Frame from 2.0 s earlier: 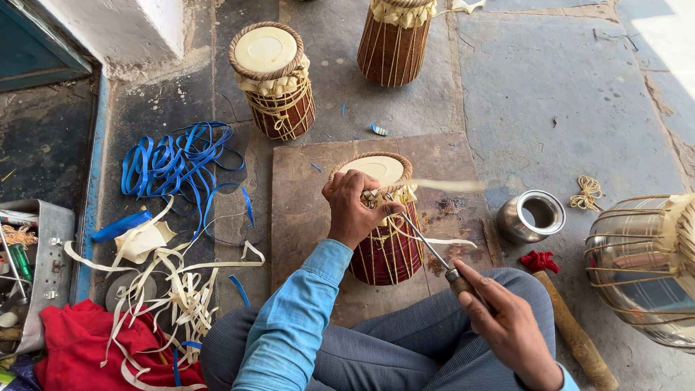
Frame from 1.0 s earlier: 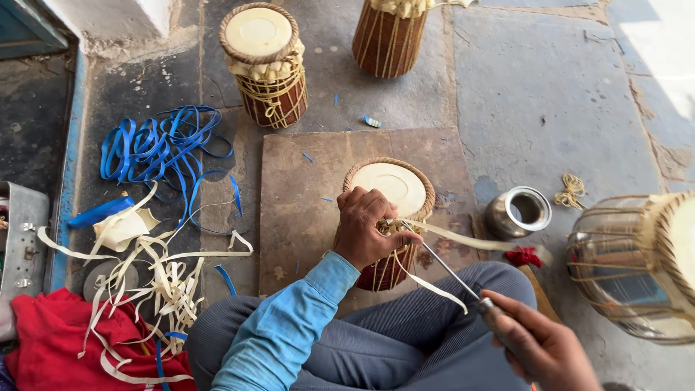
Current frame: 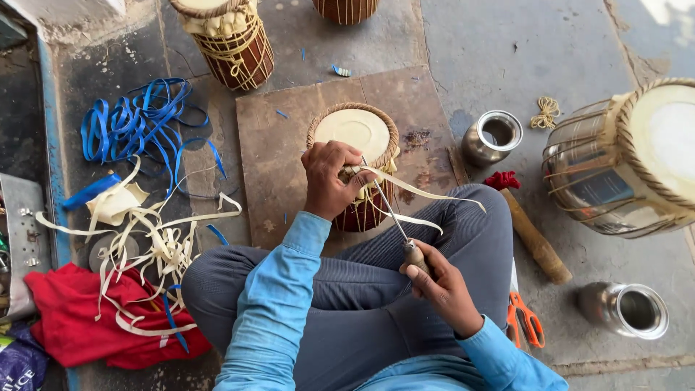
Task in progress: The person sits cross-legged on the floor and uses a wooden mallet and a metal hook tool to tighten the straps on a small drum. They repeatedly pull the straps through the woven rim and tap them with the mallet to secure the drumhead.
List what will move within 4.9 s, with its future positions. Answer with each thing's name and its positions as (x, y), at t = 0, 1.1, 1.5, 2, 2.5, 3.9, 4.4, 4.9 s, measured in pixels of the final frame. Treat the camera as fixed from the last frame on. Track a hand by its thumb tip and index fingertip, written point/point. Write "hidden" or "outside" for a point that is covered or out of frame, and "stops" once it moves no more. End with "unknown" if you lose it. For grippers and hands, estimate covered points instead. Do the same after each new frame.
metal awl with wooden handle: (409, 245) (410, 268) (407, 275) (409, 286) (409, 286) (401, 284) stops
cream rawhide lacing strap: (418, 191) (431, 207) (432, 209) (388, 214) (416, 210) (349, 187) (360, 179) (356, 185)
left hand: (377, 176)/(355, 166) (382, 198)/(363, 190) (384, 202)/(369, 191) (376, 204)/(372, 204) (384, 225)/(367, 226) (369, 198)/(361, 196) (372, 210)/(364, 201) (371, 204)/(365, 208)
right hand: (412, 269)/(408, 245) (422, 262)/(402, 264) (418, 270)/(395, 271) (394, 214)/(401, 233) (441, 248)/(441, 240) (389, 285)/(380, 277) (399, 282)/(385, 280) (392, 287)/(380, 279)

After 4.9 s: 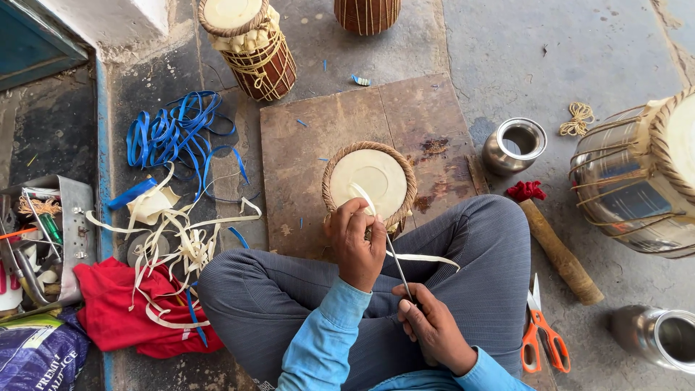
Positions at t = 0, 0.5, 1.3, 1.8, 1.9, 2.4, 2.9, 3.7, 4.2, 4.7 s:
small wooden drum with woven rim: (369, 188) (369, 187) (360, 179) (386, 198) (383, 194) (371, 191) (370, 190) (373, 188) (365, 193) (360, 194)
metal awl with wooden handle: (414, 304) (417, 307) (457, 325) (365, 335) (387, 316) (377, 309) (377, 309) (377, 309) (445, 289) (545, 160)
cream rawhide lacing strap: (366, 200) (364, 201) (360, 173) (399, 215) (395, 210) (406, 251) (410, 247) (410, 258) (417, 271) (417, 271)
left hand: (381, 218)/(374, 222) (380, 219)/(373, 222) (363, 199)/(369, 190) (398, 244)/(398, 227) (395, 242)/(387, 223) (386, 236)/(380, 216) (382, 239)/(385, 209) (381, 242)/(381, 204) (371, 237)/(371, 221) (369, 224)/(367, 219)
right hand: (403, 302)/(393, 293) (389, 223)/(389, 210) (449, 335)/(459, 330) (370, 328)/(359, 321) (398, 310)/(392, 301) (427, 271)/(433, 274) (403, 253)/(411, 237) (416, 280)/(413, 259) (457, 311)/(451, 276) (551, 170)/(561, 157)

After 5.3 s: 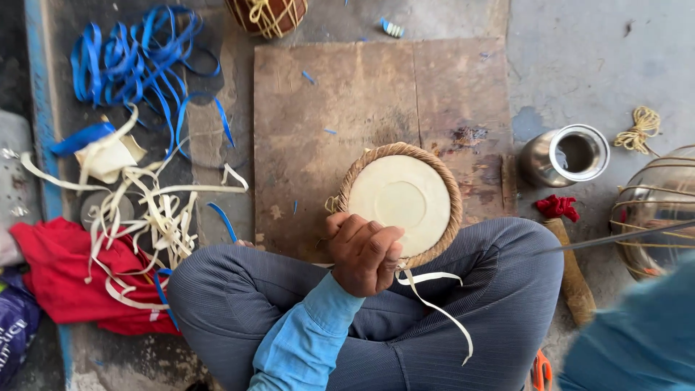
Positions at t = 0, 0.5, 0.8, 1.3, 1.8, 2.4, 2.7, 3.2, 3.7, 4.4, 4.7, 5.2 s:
metal awl with wooden handle: (652, 231) (504, 173) (461, 197) (408, 179) (430, 195) (421, 155) (421, 155) (421, 155) (421, 155) (421, 155) (421, 155) (431, 164)
cream rawhide lacing strap: (434, 307) (434, 307) (434, 307) (434, 307) (434, 307) (434, 307) (430, 281) (391, 309) (380, 275) (381, 269) (384, 269) (383, 286)
left hand: (398, 243)/(401, 227) (398, 239)/(402, 220) (392, 229)/(394, 210) (393, 224)/(391, 213) (389, 224)/(389, 215) (384, 278)/(379, 276) (404, 276)/(393, 276) (373, 273)/(382, 279) (397, 270)/(398, 265) (397, 253)/(395, 257) (396, 249)/(390, 244) (392, 251)/(407, 244)
right hand: (676, 145)/(654, 138) (625, 99)/(559, 129) (581, 84)/(520, 109) (452, 98)/(419, 132) (494, 75)/(480, 126) (493, 202)/(480, 198) (389, 301)/(391, 296) (433, 308)/(431, 305) (424, 294)/(427, 287) (424, 298)/(428, 295) (426, 300)/(431, 296) (427, 178)/(506, 124)

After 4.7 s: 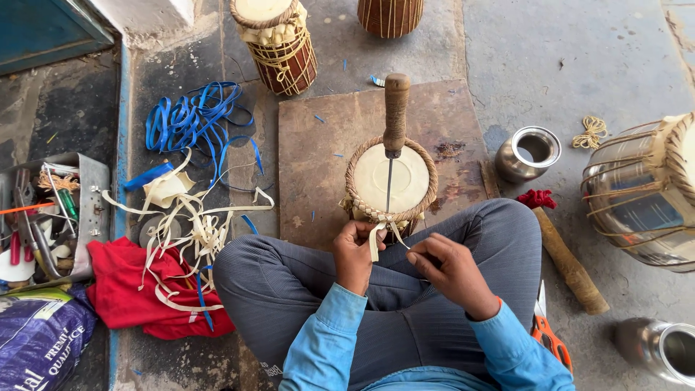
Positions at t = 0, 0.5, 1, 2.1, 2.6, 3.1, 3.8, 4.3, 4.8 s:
metal awl with wooden handle: (393, 147) (396, 143) hidden (402, 293) (402, 293) (402, 293) (402, 293) (402, 293) (407, 288)
cream rawhide lacing strap: (375, 243) (374, 250) (394, 247) (401, 240) (405, 212) (407, 206) (439, 192) (420, 240) (445, 173)
left hand: (384, 229)/(379, 227) (379, 224)/(386, 208) (386, 228)/(394, 213) (396, 216)/(386, 201) (410, 248)/(389, 206) (390, 234)/(386, 199) (397, 227)/(383, 212) (394, 224)/(379, 215) (404, 204)/(395, 198)
right hand: (409, 258)/(414, 257) (383, 128)/(422, 87) unknown

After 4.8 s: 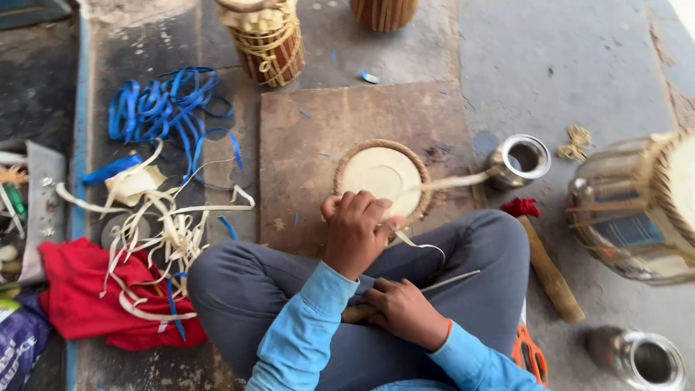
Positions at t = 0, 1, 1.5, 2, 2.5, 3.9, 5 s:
metal awl with wooden handle: (396, 298) (428, 215) (451, 155) (381, 139) hidden (386, 177) (386, 177)
cream rawhide lacing strap: (440, 185) (411, 176) (410, 172) (399, 173) (419, 141) (397, 248) (381, 273)
left hand: (398, 218)/(388, 211) (378, 194)/(373, 195) (379, 189)/(373, 190) (379, 188)/(374, 187) (376, 185)/(370, 175) (381, 238)/(376, 215) (390, 267)/(393, 258)
right hand: (372, 321)/(368, 301) (579, 113)/(584, 115) (497, 101)/(477, 120) (404, 93)/(402, 105) (334, 128)/(357, 140) (407, 261)/(411, 271) (412, 281)/(409, 275)

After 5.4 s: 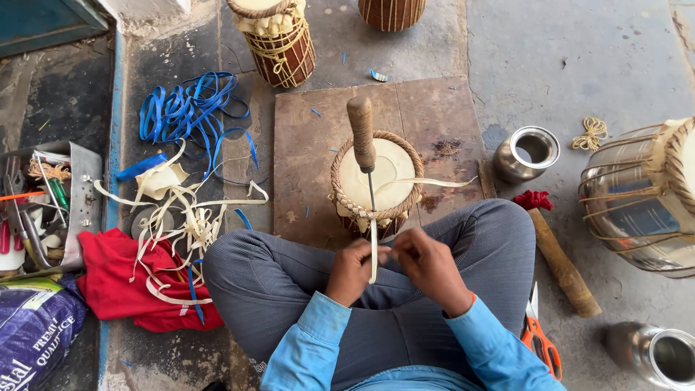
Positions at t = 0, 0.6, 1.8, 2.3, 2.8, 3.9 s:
metal awl with wooden handle: (366, 161) (366, 161) (371, 148) (357, 139) (474, 64) (380, 285)
cream rawhide lacing strap: (374, 255) (371, 254) (377, 246) (378, 247) (372, 244) (389, 210)
left hand: (382, 256)/(385, 248) (365, 238)/(364, 236) (373, 233)/(369, 229) (373, 222)/(385, 208) (369, 226)/(384, 215) (383, 221)/(376, 200)
right hand: (396, 254)/(398, 245) (392, 256)/(394, 252) (354, 124)/(355, 115) (346, 133)/(365, 89) (463, 1)/(436, 8) (406, 183)/(407, 186)

